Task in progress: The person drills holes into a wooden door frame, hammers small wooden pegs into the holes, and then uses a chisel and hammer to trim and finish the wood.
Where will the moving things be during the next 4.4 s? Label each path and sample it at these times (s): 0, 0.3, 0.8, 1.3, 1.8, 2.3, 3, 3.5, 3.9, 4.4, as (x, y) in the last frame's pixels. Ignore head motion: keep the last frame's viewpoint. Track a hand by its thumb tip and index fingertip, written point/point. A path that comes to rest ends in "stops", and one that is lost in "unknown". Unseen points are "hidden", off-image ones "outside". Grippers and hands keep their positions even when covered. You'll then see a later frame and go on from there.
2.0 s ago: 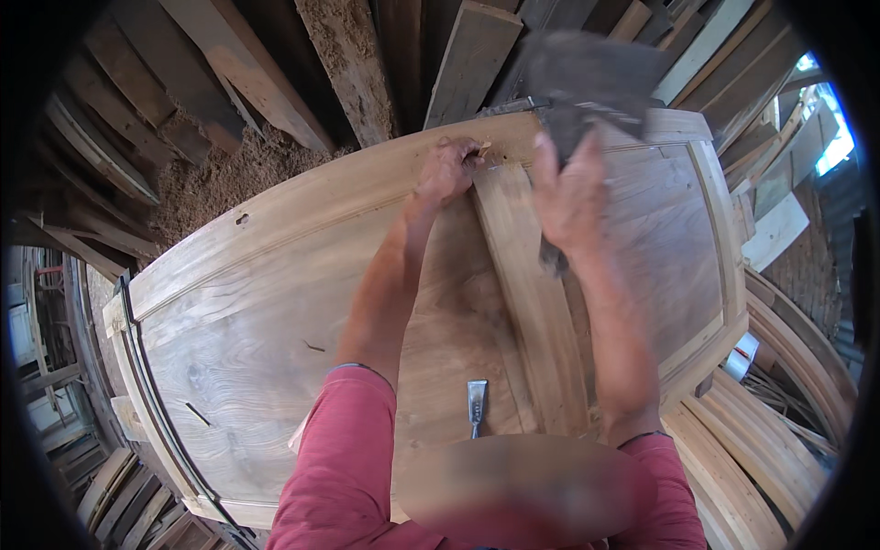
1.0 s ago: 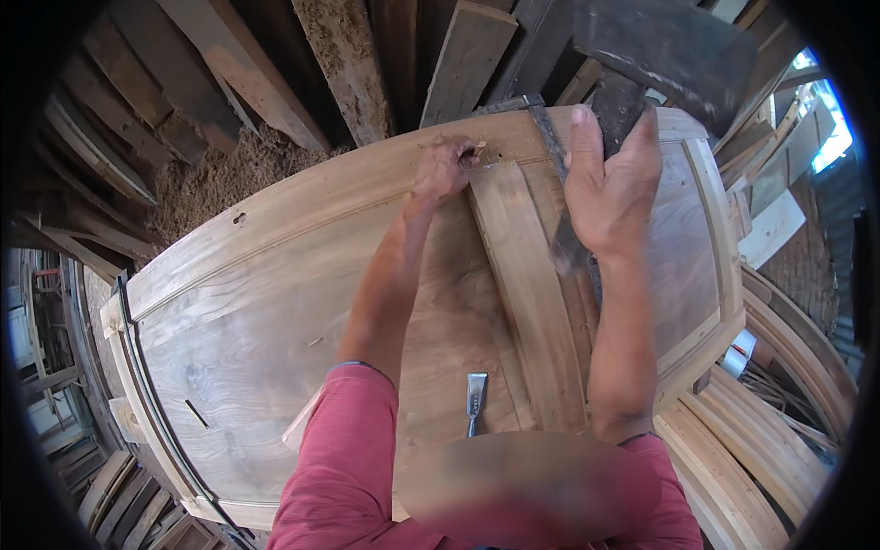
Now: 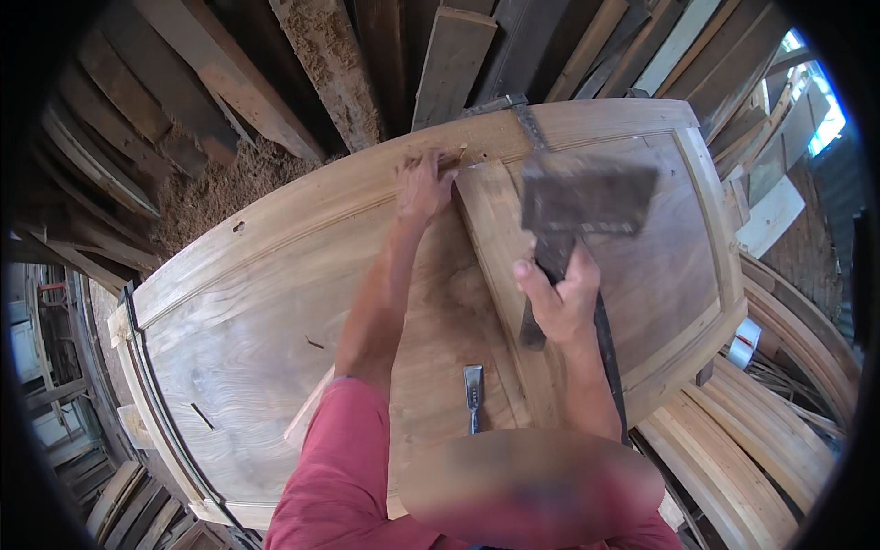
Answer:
hatchet-style hammer with dark handle: (564, 234) (607, 341) (702, 345) (731, 395) (733, 361) (633, 201) (678, 330) (595, 302) (591, 252) (377, 82)
wood chisel with black handle: (473, 406) (473, 406) (547, 356) (520, 111) (513, 115) (521, 124) (522, 183) (504, 100) (374, 159) (390, 154)
left hand: (451, 177)/(446, 160) (456, 427)/(483, 420) (552, 370)/(561, 337) (557, 123)/(555, 107) (552, 125)/(555, 115) (542, 143)/(550, 134) (549, 207)/(561, 195) (528, 109)/(520, 86) (337, 146)/(331, 144) (386, 146)/(373, 144)
right hand: (519, 260)/(532, 253) (550, 314)/(570, 309) (663, 334)/(664, 333) (710, 390)/(711, 367) (755, 362)/(748, 337) (605, 209)/(616, 211) (670, 307)/(666, 303) (573, 305)/(574, 307) (560, 275)/(570, 253) (345, 72)/(371, 54)

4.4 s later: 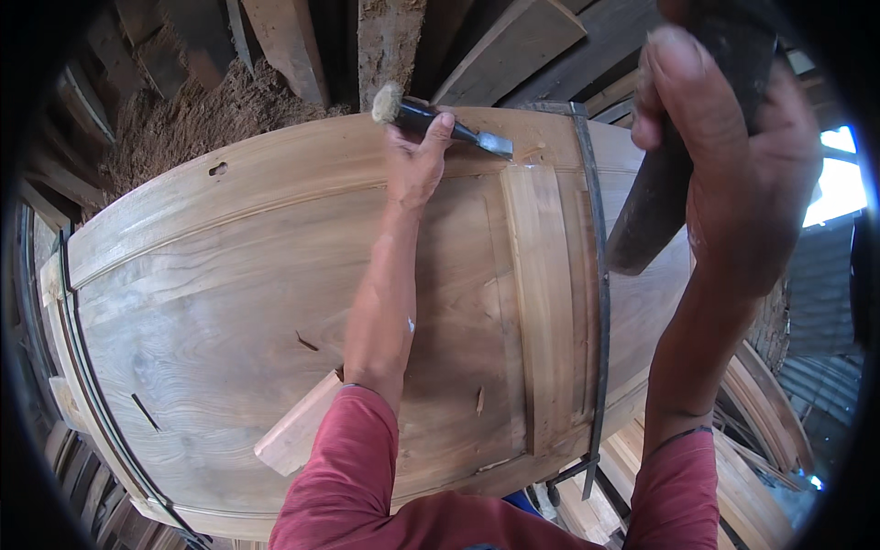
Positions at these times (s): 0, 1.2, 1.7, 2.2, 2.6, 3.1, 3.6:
hatchet-style hammer with dark handle: (701, 110) (419, 65) (483, 69) (619, 132) (582, 182) (549, 205) (519, 313)
wood chisel with black handle: (440, 125) (452, 125) (477, 138) (391, 118) (383, 119) (389, 117) (515, 199)
left hand: (447, 115)/(426, 107) (459, 112)/(449, 110) (482, 126)/(470, 125) (381, 102)/(368, 104) (368, 105)/(351, 108) (377, 101)/(360, 101) (514, 193)/(539, 174)
right hand: (663, 57)/(655, 46) (390, 67)/(394, 51) (477, 82)/(474, 61) (572, 127)/(592, 125) (552, 181)/(578, 166) (530, 201)/(543, 196) (531, 399)/(537, 385)

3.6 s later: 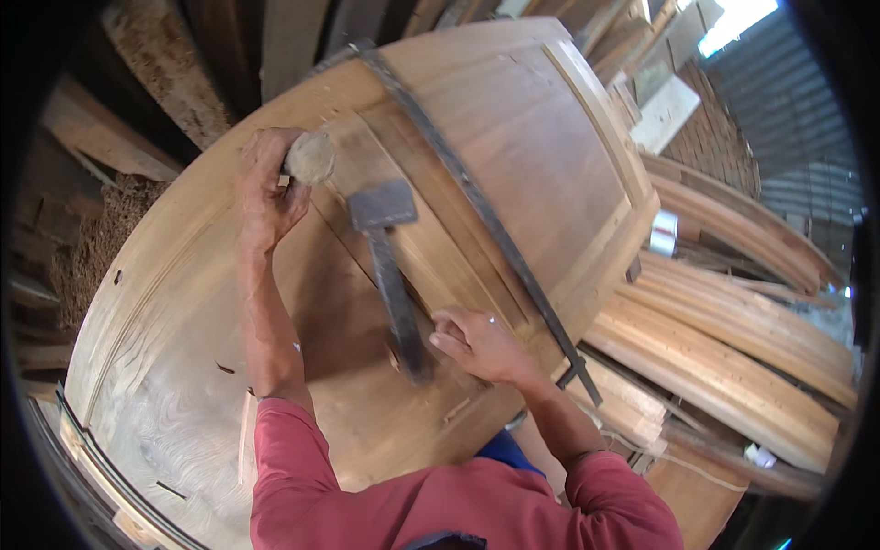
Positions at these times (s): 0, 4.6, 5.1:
right hand: (438, 335)/(445, 318) (520, 393)/(520, 392) (519, 394)/(518, 393)

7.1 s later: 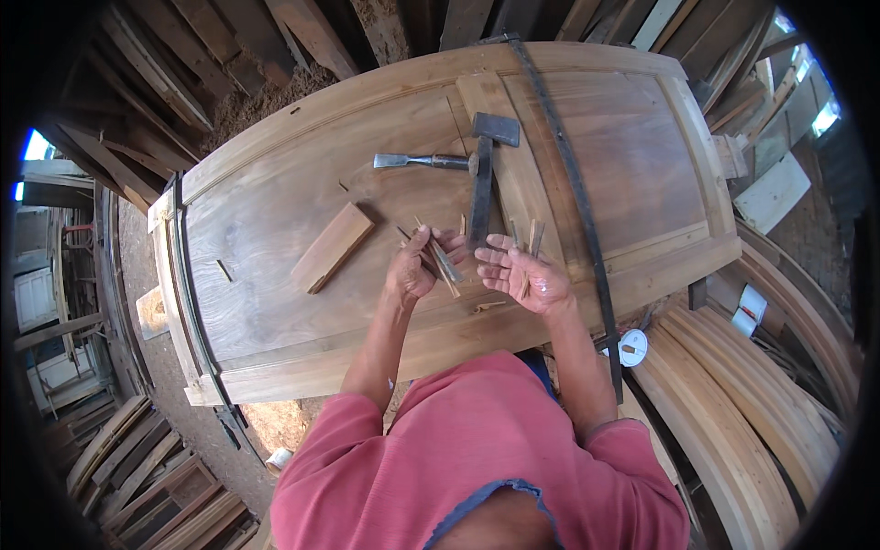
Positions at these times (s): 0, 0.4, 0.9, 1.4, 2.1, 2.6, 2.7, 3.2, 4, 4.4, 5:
hatchet-style hammer with dark handle: (485, 165) (485, 165) (485, 165) (485, 165) (485, 165) (485, 165) (485, 165) (493, 167) (599, 94) (542, 54) (540, 39)
bunch of thin wooden pegs: (440, 257) (412, 251) (331, 258) (365, 191) (279, 294) (239, 320) stops
tapered wooden peg: (535, 245) (489, 239) (478, 248) (469, 258) (333, 259) (434, 202) (419, 204) (432, 117) (473, 55) (486, 64) (490, 66)
dark tapered wooden peg: (517, 239) (479, 241) (469, 255) (462, 266) (328, 268) (424, 211) (415, 209) (433, 212) stops
left hand: (423, 228)/(437, 236) (380, 228)/(409, 220) (345, 256)/(343, 258) (382, 198)/(383, 190) (292, 293)/(294, 297) (352, 231)/(343, 225) (400, 219)/(396, 208) (425, 108)/(420, 104) (475, 54)/(472, 52) (489, 68)/(485, 61) (493, 69)/(489, 65)
right hand: (518, 244)/(491, 239) (486, 256)/(478, 246) (460, 268)/(474, 259) (464, 279)/(475, 274) (335, 284)/(344, 279) (434, 216)/(442, 212) (427, 219)/(434, 207) (473, 205)/(506, 177) (552, 118)/(573, 103) (523, 60)/(542, 41) (513, 40)/(532, 35)

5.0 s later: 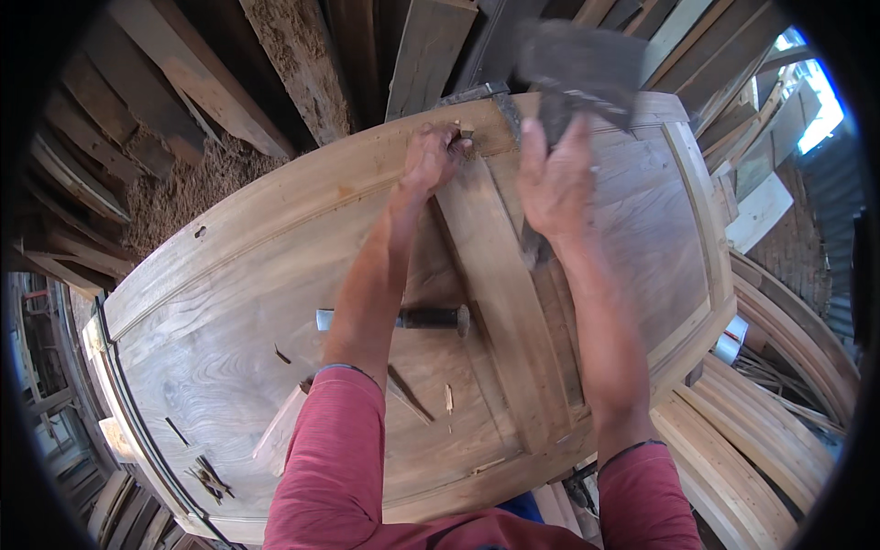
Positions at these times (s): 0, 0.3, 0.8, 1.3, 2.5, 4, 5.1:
hatchet-style hammer with dark handle: (564, 117) (547, 139) (517, 161) (522, 138) (521, 168) (711, 397) (708, 385)
wood chisel with black handle: (401, 319) (401, 319) (401, 319) (401, 319) (401, 319) (523, 99) (544, 102)
left hand: (468, 141)/(461, 132) (466, 145)/(457, 138) (466, 156)/(459, 141) (465, 147)/(457, 136) (463, 148)/(453, 133) (558, 98)/(545, 73) (575, 98)/(569, 81)
right hand: (526, 123)/(550, 107) (535, 149)/(554, 138) (506, 172)/(524, 167) (505, 145)/(530, 132) (514, 177)/(534, 178) (748, 413)/(743, 362) (753, 401)/(741, 340)

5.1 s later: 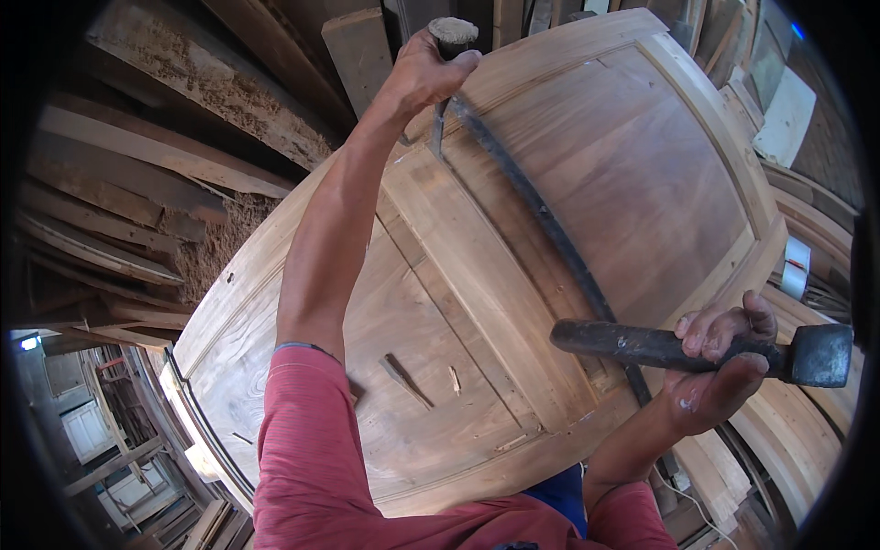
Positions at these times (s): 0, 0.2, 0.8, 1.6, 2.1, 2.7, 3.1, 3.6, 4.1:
hatchet-style hammer with dark handle: (715, 351) (723, 353) (647, 134) (580, 132) (670, 274) (667, 290) (667, 297) (569, 253) (525, 269)
wood chisel with black handle: (445, 76) (444, 82) (451, 84) (468, 103) (479, 145) (474, 144) (466, 150) (453, 131) (321, 157)
left hand: (479, 56)/(473, 41) (478, 67)/(475, 57) (484, 82)/(479, 79) (496, 120)/(507, 96) (525, 160)/(540, 138) (527, 162)/(545, 134) (522, 171)/(535, 154) (507, 132)/(508, 111) (317, 155)/(307, 149)
right hand: (765, 380)/(752, 282) (772, 385)/(760, 290) (591, 95)/(601, 105) (567, 146)/(584, 134) (662, 249)/(671, 236) (691, 254)/(689, 242) (708, 262)/(696, 254) (539, 248)/(544, 249) (485, 278)/(493, 260)

